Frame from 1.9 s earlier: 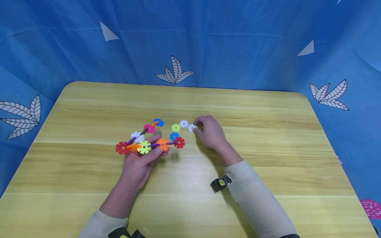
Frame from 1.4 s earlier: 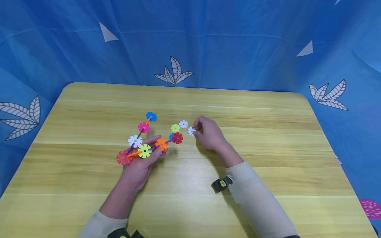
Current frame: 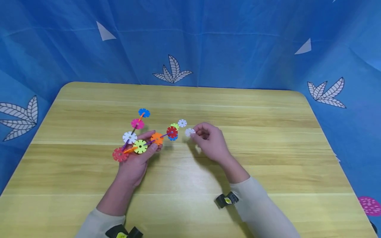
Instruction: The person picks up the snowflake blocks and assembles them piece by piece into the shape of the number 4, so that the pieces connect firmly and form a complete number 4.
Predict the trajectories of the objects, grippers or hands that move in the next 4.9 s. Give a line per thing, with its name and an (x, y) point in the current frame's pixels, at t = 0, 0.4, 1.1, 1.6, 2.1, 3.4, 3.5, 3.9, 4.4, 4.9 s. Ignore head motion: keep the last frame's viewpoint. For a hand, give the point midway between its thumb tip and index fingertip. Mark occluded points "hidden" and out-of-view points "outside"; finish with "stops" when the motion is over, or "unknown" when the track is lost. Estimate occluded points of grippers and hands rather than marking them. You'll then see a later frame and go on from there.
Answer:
multicolored snowflake block assembly: (140, 146) (142, 146) (144, 149) (145, 150) (147, 150) (147, 153) (149, 154) (148, 153) (144, 152) (140, 150)
white snowflake block: (189, 133) (186, 140) (174, 149) (170, 150) (169, 149) (169, 149) (169, 149) (169, 148) (165, 148) (162, 147)
right hand: (193, 134) (190, 143) (178, 152) (175, 153) (172, 152) (170, 153) (170, 153) (170, 152) (176, 151) (178, 139)

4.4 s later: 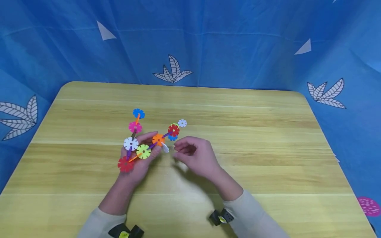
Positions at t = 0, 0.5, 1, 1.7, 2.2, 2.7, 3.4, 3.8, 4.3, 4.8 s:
blue snowflake block: (173, 138) (173, 138) (173, 135) (176, 137) (177, 140) (175, 145) (173, 152) (170, 153) stops
right hand: (176, 151) (178, 139) (175, 136) (177, 137) (179, 138) (178, 143) (175, 151) (173, 153) stops

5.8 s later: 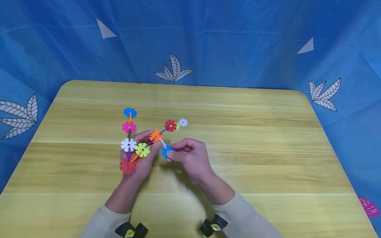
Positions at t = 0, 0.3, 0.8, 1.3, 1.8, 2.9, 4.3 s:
multicolored snowflake block assembly: (142, 150) (144, 150) (146, 148) (144, 145) (143, 142) (135, 140) (134, 137)
white snowflake block: (163, 143) (164, 143) (167, 141) (167, 142) (166, 142) (158, 142) (154, 147)
blue snowflake block: (168, 152) (168, 151) (169, 149) (169, 149) (168, 149) (159, 150) (152, 155)
right hand: (170, 151) (170, 150) (171, 147) (172, 147) (172, 148) (182, 136) (175, 126)

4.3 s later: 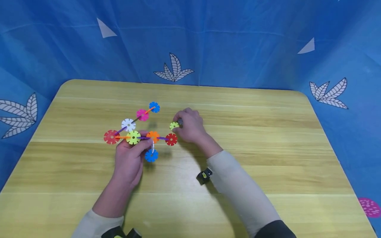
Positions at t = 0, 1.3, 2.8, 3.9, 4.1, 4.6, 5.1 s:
multicolored snowflake block assembly: (133, 137) (142, 135) (147, 136) (148, 138) (147, 138) (144, 137) (143, 135)
white snowflake block: (153, 147) (158, 149) (162, 151) (164, 152) (163, 152) (161, 151) (160, 149)
blue snowflake block: (151, 155) (155, 157) (159, 160) (161, 160) (160, 159) (159, 159) (157, 157)
yellow-green snowflake block: (174, 126) (175, 128) (169, 132) (168, 132) (168, 132) (166, 131) (164, 129)
left hand: (153, 135) (160, 138) (165, 139) (165, 139) (164, 140) (163, 139) (161, 137)
right hand: (175, 126) (179, 127) (172, 130) (171, 129) (170, 129) (178, 124) (184, 121)

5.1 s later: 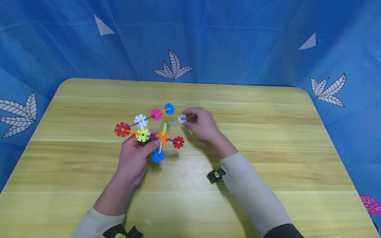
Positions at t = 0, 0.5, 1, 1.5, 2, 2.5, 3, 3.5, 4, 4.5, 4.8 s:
white snowflake block: (182, 119) (182, 119) (181, 122) (186, 122) (183, 121) (179, 121) (175, 121) (173, 122) (173, 124) stops
right hand: (184, 119) (182, 118) (183, 121) (187, 121) (187, 120) (183, 122) (179, 120) (177, 120) (176, 122) stops

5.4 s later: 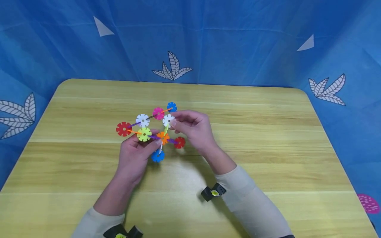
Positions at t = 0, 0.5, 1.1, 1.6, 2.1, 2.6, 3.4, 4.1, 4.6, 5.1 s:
multicolored snowflake block assembly: (144, 134) (142, 133) (145, 133) (148, 134) (151, 135) (157, 137) (167, 134) (169, 129) (171, 130) (174, 134)
white snowflake block: (161, 148) (160, 146) (163, 146) (165, 147) (169, 147) (178, 147) (185, 143) (186, 138) (186, 140) (189, 141)
blue snowflake block: (158, 155) (157, 153) (161, 153) (163, 154) (167, 154) (176, 153) (185, 149) (186, 145) (186, 147) (189, 147)
yellow-green snowflake block: (166, 130) (163, 128) (166, 128) (168, 129) (171, 130) (176, 129) (184, 126) (186, 122) (186, 125) (188, 127)
white snowflake block: (168, 120) (166, 119) (168, 118) (171, 119) (173, 119) (176, 119) (184, 117) (186, 114) (187, 117) (187, 120)
left hand: (162, 135) (160, 134) (163, 133) (160, 133) (145, 130) (148, 130) (154, 129) (156, 125) (159, 129) (162, 131)
right hand: (173, 119) (178, 128) (178, 138) (177, 140) (180, 139) (187, 136) (200, 130) stops

